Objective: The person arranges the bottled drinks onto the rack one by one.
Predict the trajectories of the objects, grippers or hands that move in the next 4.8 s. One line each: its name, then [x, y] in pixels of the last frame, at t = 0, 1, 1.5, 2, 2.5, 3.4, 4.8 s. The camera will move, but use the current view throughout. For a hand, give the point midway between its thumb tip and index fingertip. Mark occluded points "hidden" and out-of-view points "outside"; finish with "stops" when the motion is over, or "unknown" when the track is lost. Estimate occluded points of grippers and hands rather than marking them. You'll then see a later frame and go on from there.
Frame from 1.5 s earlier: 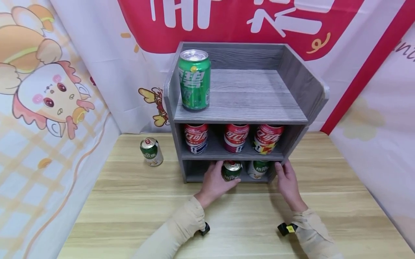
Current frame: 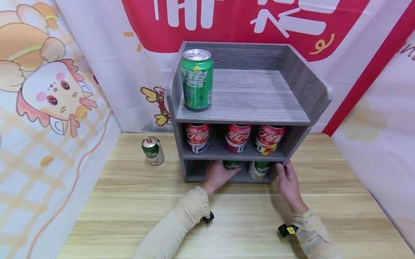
left hand: [230, 162] [231, 162] [232, 161] [231, 161] [224, 169] [181, 178] [129, 146]

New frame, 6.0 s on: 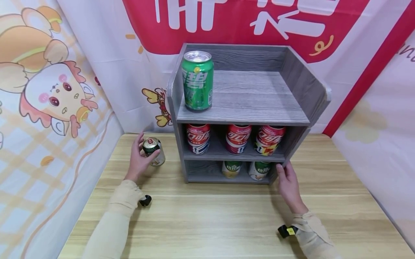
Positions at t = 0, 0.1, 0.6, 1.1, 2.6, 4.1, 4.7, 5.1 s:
small green and white can: [154, 152] [154, 152] [153, 152] [154, 152] [146, 157] [142, 184] [150, 189] [161, 190]
left hand: [148, 141] [149, 142] [151, 146] [151, 147] [144, 153] [141, 183] [149, 188] [160, 189]

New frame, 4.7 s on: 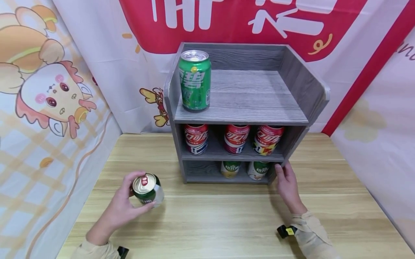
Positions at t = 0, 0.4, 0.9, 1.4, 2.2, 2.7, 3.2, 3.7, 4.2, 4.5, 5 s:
small green and white can: [148, 189] [159, 191] [173, 187] [184, 186] [200, 182] [202, 177] [203, 174] [203, 171] [203, 169] stops
left hand: [147, 189] [159, 189] [173, 186] [184, 184] [200, 179] [202, 174] [201, 170] [200, 166] [200, 163] [201, 162] [201, 160]

